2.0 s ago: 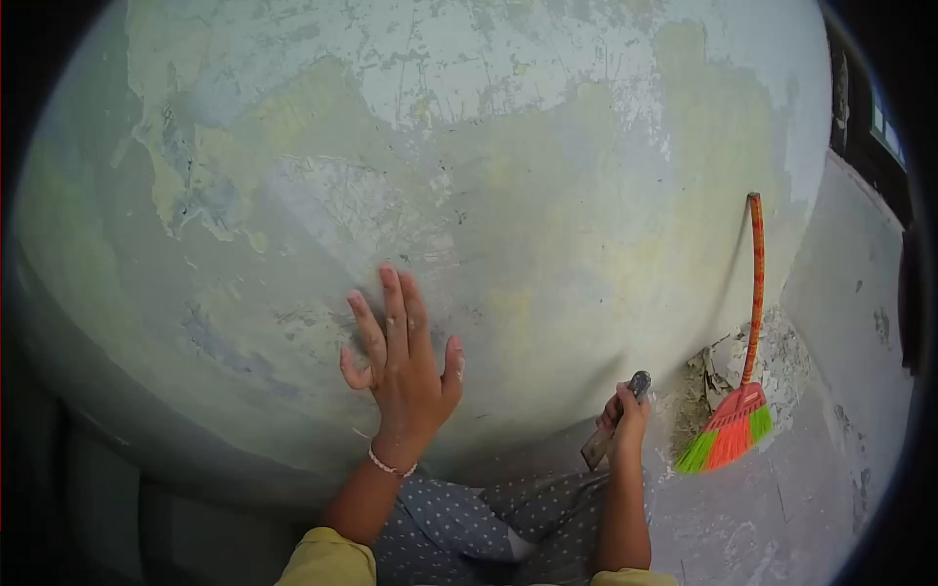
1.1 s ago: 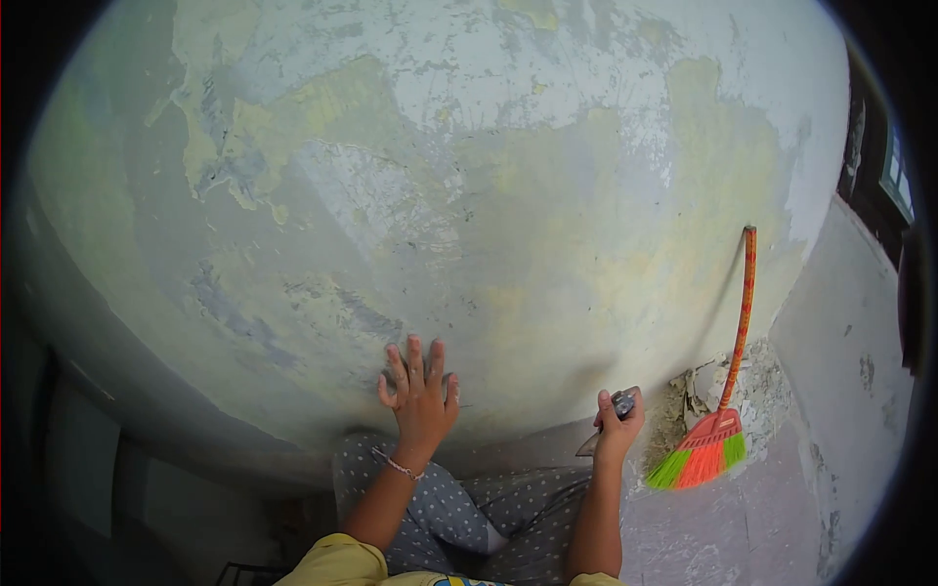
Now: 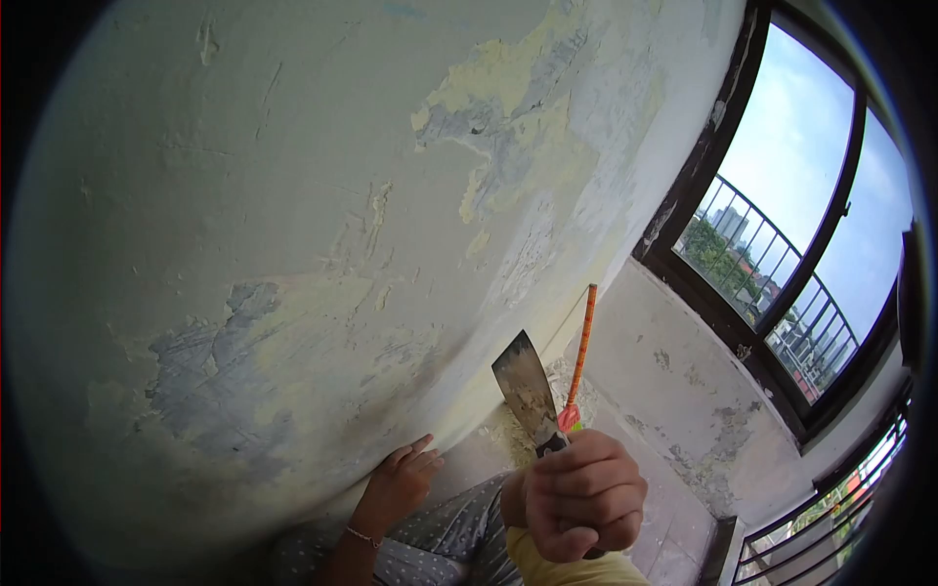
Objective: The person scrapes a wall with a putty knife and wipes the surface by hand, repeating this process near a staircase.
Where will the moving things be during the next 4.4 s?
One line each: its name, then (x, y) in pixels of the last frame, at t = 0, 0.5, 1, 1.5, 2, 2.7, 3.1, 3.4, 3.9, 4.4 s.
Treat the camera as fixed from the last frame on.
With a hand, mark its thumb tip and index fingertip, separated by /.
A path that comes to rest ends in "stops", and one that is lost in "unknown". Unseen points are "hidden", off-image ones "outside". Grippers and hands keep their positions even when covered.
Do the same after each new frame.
metal putty knife with black handle: (547, 434) (509, 400) (545, 414) (531, 430) (513, 412) (529, 372) (561, 412) (554, 396) (554, 411) (544, 375)
left hand: (427, 478)/(438, 465) (433, 477)/(439, 467) (436, 472)/(440, 461) (423, 476)/(418, 471) (426, 475)/(420, 473) (427, 476)/(431, 473) (430, 476)/(437, 471) stops
right hand: (582, 526)/(579, 515) (494, 465)/(524, 478) (539, 481)/(563, 491) (546, 456)/(549, 466) (538, 421)/(549, 432) (509, 398)/(539, 419) (573, 480)/(591, 488) (560, 454)/(587, 469) (555, 466)/(587, 488) (549, 416)/(582, 433)

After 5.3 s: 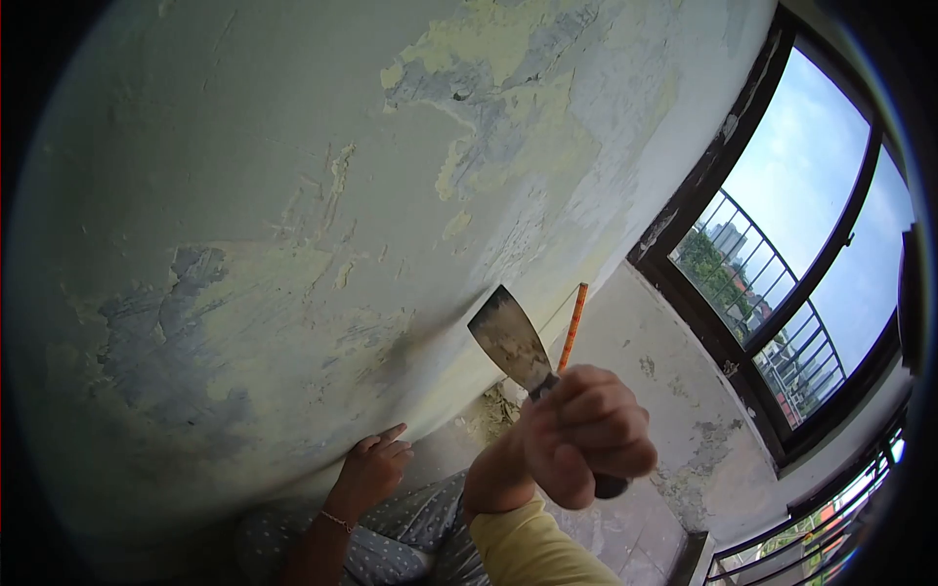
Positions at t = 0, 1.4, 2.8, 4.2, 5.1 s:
metal putty knife with black handle: (541, 384) (579, 423) (568, 340) (485, 442) (491, 448)
left hand: (398, 465)/(408, 458) (399, 467)/(406, 459) (400, 466)/(408, 459) (497, 376)/(496, 330) (424, 389)/(430, 357)
right hand: (565, 439)/(596, 448) (624, 487)/(640, 492) (594, 345)/(614, 360) (518, 412)/(511, 422) (518, 419)/(517, 428)

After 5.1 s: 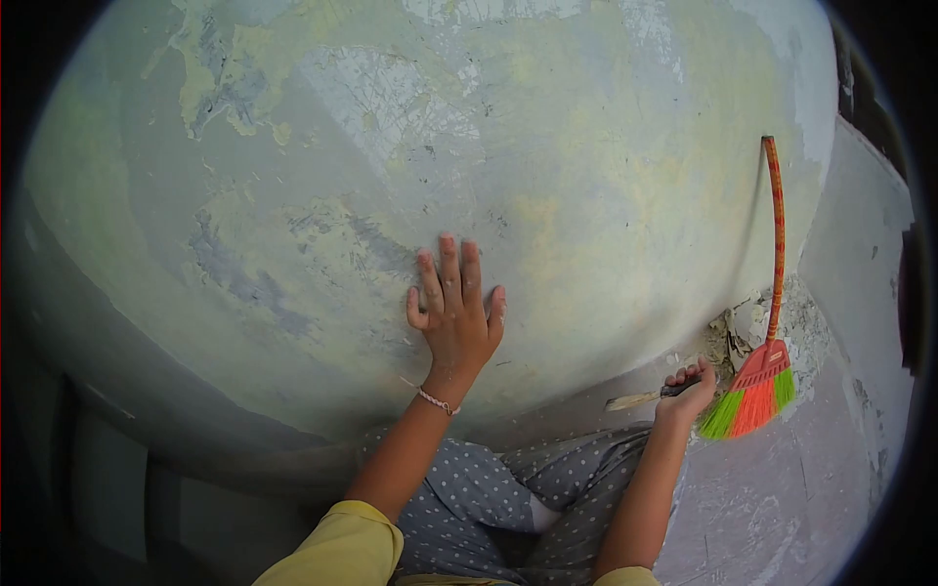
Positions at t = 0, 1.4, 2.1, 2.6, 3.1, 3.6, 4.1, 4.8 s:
metal putty knife with black handle: (658, 393) (639, 406) (649, 397) (640, 403) (644, 399) (691, 353) (526, 152) (570, 163)
left hand: (494, 289)/(463, 245) (372, 56)/outside (476, 237)/(487, 158) (454, 221)/(456, 133) (391, 187)/(368, 105) (312, 302)/(321, 261) (233, 283)/(230, 237) (239, 287)/(235, 242)
right hand: (704, 355)/(700, 369) (674, 354)/(679, 361) (707, 349)/(695, 361) (694, 350)/(682, 364) (708, 355)/(685, 366) (791, 334)/(757, 344) (731, 153)/(646, 131) (807, 224)/(701, 182)

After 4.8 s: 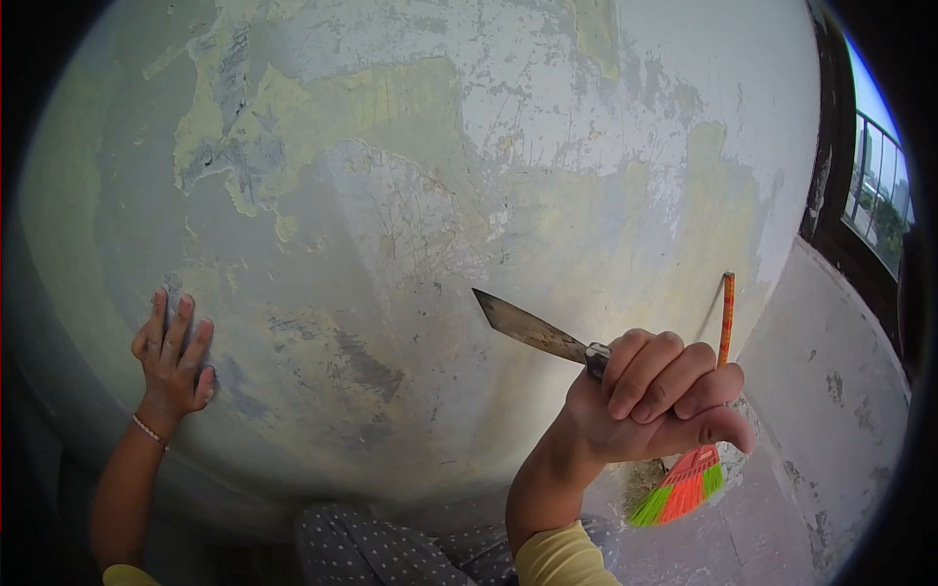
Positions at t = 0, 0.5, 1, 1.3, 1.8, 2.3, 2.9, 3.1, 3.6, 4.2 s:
metal putty knife with black handle: (589, 356) (651, 376) (526, 325) (577, 343) (659, 362) (612, 350) (623, 378) (582, 354) (555, 355) (646, 393)
right hand: (759, 429)/(693, 398) (791, 436)/(742, 423) (708, 314)/(639, 322) (756, 388)/(685, 374) (804, 356)/(752, 385) (777, 376)/(718, 402) (771, 376)/(714, 414) (748, 359)/(693, 398) (713, 330)/(657, 379) (769, 385)/(711, 423)

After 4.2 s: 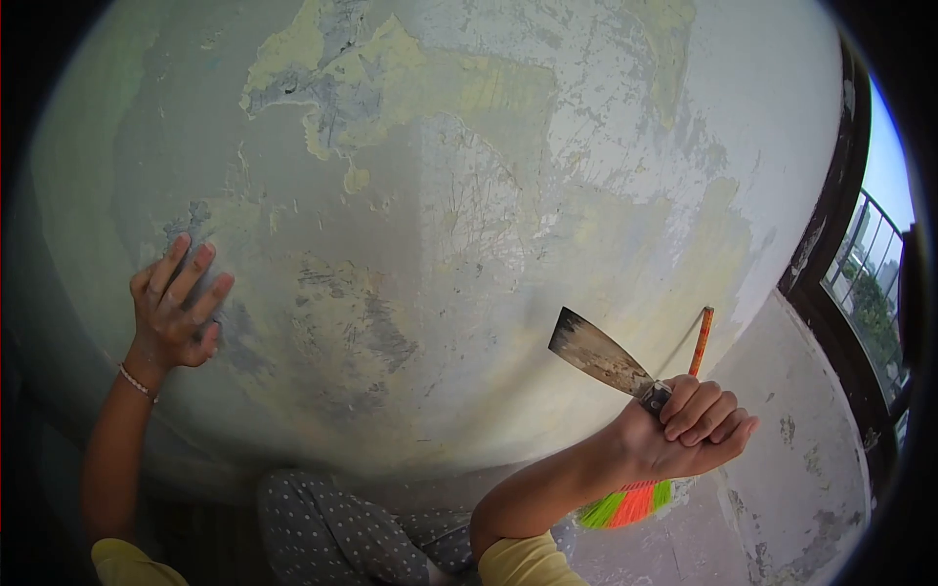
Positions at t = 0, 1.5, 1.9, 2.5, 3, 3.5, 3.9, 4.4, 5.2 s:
metal putty knife with black handle: (648, 391) (559, 349) (595, 358) (632, 386) (591, 363) (644, 403) (638, 384) (599, 353) (589, 362)
right hand: (745, 399)/(697, 422) (692, 340)/(647, 374) (727, 372)/(680, 399) (732, 405)/(685, 424) (724, 388)/(672, 411) (743, 416)/(695, 435) (736, 405)/(689, 424) (718, 366)/(672, 389) (711, 373)/(662, 396)

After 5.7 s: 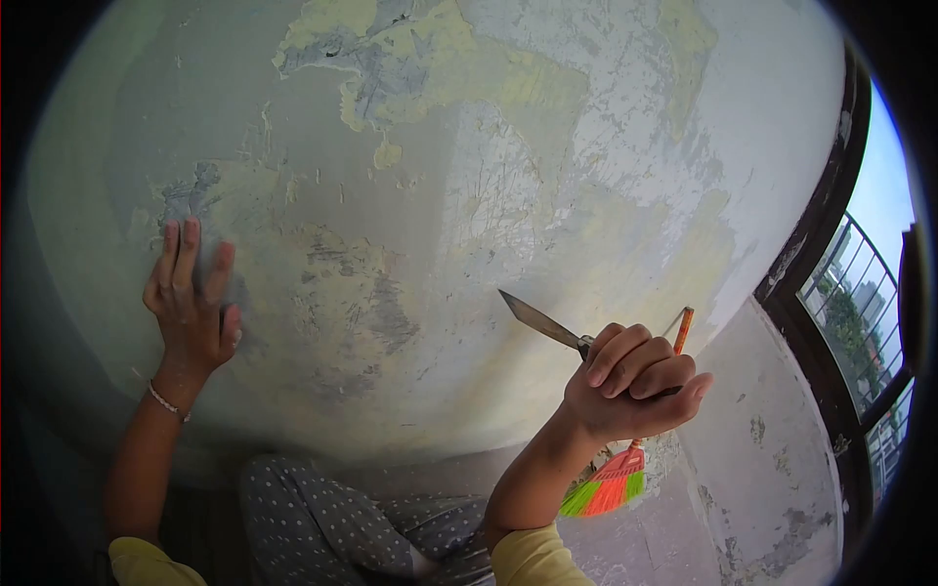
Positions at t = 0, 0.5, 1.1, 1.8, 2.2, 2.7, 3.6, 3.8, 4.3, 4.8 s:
metal putty knife with black handle: (582, 346) (429, 448) (436, 345) (430, 299) (397, 307) (364, 381) (327, 343) (325, 392) (353, 379) (386, 317)
left hand: (230, 302)/(232, 245) (336, 366)/(305, 326) (345, 378)/(332, 344) (343, 380)/(331, 344) (338, 382)/(334, 347) stops
right hand: (708, 380)/(639, 392) outside/(442, 580) (361, 425)/(374, 425) (362, 374)/(380, 393) (388, 351)/(384, 391) (357, 423)/(354, 469) (318, 377)/(330, 424) (297, 437)/(323, 486) (335, 427)/(354, 466) (391, 321)/(400, 356)

